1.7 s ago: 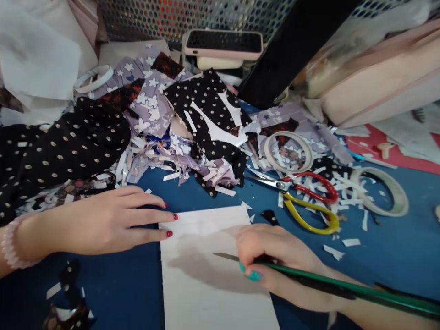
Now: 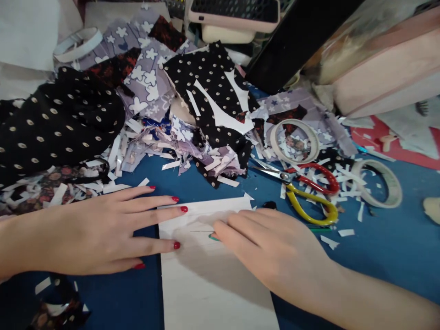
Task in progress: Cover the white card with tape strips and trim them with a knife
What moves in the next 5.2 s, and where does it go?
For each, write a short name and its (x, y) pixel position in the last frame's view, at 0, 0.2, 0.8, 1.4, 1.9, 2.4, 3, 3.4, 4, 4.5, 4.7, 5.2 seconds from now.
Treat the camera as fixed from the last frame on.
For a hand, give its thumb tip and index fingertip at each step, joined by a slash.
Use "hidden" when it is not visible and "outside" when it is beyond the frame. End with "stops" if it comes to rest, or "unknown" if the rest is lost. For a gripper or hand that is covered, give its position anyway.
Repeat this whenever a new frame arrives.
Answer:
green craft knife: (265, 233) (267, 231) (275, 238) (292, 244) (294, 236) (297, 229) (297, 223) (259, 204) (258, 215) (235, 174) stops
white card: (214, 271) (213, 270) (211, 267) (211, 266) (212, 265) (212, 266) (213, 265) (212, 263) (187, 277) (190, 272) (191, 268) (191, 266)
left hand: (148, 259)/(179, 251) (149, 257)/(177, 251) (150, 252)/(178, 249) (153, 255)/(178, 249) (153, 251)/(177, 248) (150, 253)/(176, 249) (152, 254)/(174, 249) (148, 241)/(172, 239) (157, 242)/(167, 221) (163, 257)/(175, 220) (165, 257)/(175, 219) (162, 249)/(173, 216)
right hand: (229, 224)/(214, 230) (227, 226)/(214, 229) (222, 234)/(211, 231) (225, 243)/(212, 235) (216, 238)/(212, 230) (234, 231)/(226, 234) (243, 227)/(235, 235) (255, 197)/(231, 191) (215, 223)/(233, 232) (205, 203)/(210, 215) (202, 203)/(206, 217) (198, 206)/(205, 214)

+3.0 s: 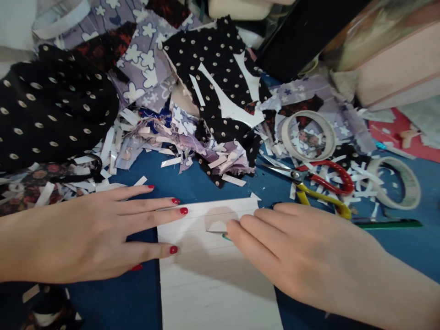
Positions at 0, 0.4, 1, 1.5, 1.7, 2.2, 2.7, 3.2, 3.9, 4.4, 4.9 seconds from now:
green craft knife: (313, 229) (271, 209) (266, 218) (243, 173) (238, 175) (240, 172) (242, 161) (280, 178) (301, 187) (277, 186) (279, 191)
white card: (216, 273) (215, 270) (188, 284) (191, 280) (192, 277) (192, 277) (191, 278) (190, 278) (193, 280) (219, 270) (219, 266)
left hand: (149, 259)/(174, 253) (145, 245)/(171, 243) (155, 248)/(165, 223) (161, 264)/(175, 221) (163, 264)/(175, 221) (159, 257)/(173, 217) (161, 256)/(171, 221) (159, 253)/(170, 220) (150, 257)/(170, 224) (153, 247)/(175, 223) (157, 247)/(177, 225)
right hand: (251, 232)/(239, 239) (266, 200)/(239, 193) (218, 226)/(238, 235) (209, 205)/(213, 217) (205, 205)/(208, 219) (200, 208)/(207, 216) (201, 212)/(210, 216) (217, 211)/(226, 223) (212, 211)/(216, 214) (215, 205)/(216, 212) (216, 214)/(216, 215)

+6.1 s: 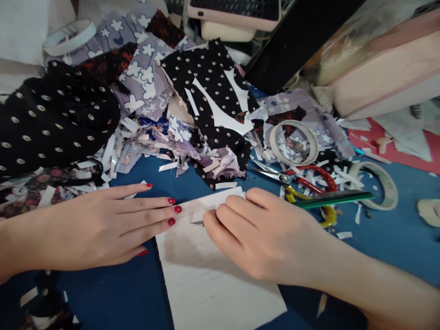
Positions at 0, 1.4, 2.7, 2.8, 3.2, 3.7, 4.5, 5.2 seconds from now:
green craft knife: (287, 207) (300, 222) (279, 239) (275, 236) (289, 262) (288, 271) (294, 282) (264, 250)
white card: (216, 261) (214, 261) (214, 252) (212, 251) (209, 254) (207, 252) (210, 250) (219, 260)
left hand: (154, 247)/(172, 226) (155, 244)/(175, 225) (129, 286)/(149, 283) (142, 266)/(158, 266) (146, 265)/(167, 255) (147, 260)/(167, 255) (143, 264)/(167, 252) (147, 266)/(164, 252)
right hand: (213, 222)/(210, 218) (215, 228)/(211, 220) (197, 241)/(200, 231) (195, 246)/(197, 232) (201, 250)/(194, 232) (211, 253)/(197, 233) (207, 259)/(197, 237) (203, 245)/(197, 233)

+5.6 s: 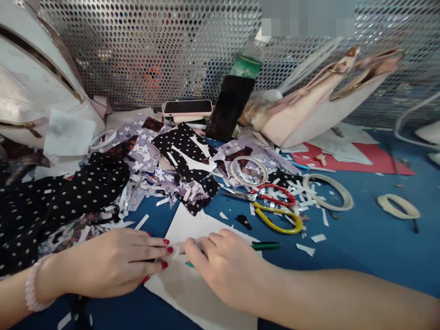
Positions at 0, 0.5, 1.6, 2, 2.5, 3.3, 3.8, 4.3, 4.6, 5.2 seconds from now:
green craft knife: (230, 249) (209, 231) (211, 229) (209, 234) (203, 228) (203, 235) (203, 237) (208, 237) (210, 242) (214, 239)
white card: (206, 268) (208, 270) (205, 272) (210, 287) (206, 289) (206, 281) (205, 279) stops
left hand: (153, 269)/(168, 268) (152, 268)/(169, 268) (152, 276)/(166, 270) (159, 290)/(167, 272) (167, 264)/(172, 259) (163, 262)/(174, 248) (163, 272)/(175, 251) (163, 268)/(177, 253) (164, 267)/(180, 250) (163, 267)/(183, 249)
right hand: (200, 255)/(189, 242) (201, 223)/(176, 227) (185, 282)/(174, 276) (182, 264)/(168, 237) (203, 231)/(195, 222) (201, 234)/(194, 238) (203, 238)/(196, 237) (208, 241)/(204, 245) (208, 244)/(199, 243) (209, 243)/(199, 240)

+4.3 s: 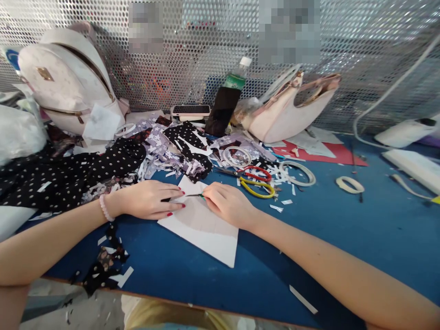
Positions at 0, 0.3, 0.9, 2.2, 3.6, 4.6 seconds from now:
green craft knife: (205, 195) (207, 199) (209, 196) (235, 193) (233, 194) (226, 199)
left hand: (172, 213)/(182, 207) (172, 213)/(184, 206) (172, 214)/(186, 205) (170, 209)/(178, 207) (169, 209)/(180, 206) (173, 225)/(181, 227)
right hand: (205, 196)/(202, 202) (205, 199)/(199, 201) (206, 198)/(199, 198) (215, 171)/(220, 178) (220, 179)/(216, 180) (206, 189)/(211, 190)

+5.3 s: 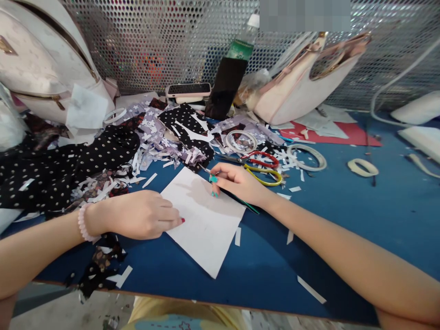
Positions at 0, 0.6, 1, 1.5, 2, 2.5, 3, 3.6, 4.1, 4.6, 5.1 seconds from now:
left hand: (170, 226)/(182, 229) (165, 225)/(182, 230) (162, 222)/(181, 229) (161, 220)/(171, 230) (166, 218)/(188, 194) (169, 203)/(186, 195) (171, 207)/(187, 196) (174, 205)/(186, 198) (171, 208)/(187, 197) (164, 206)/(187, 198) (164, 206)/(188, 197)

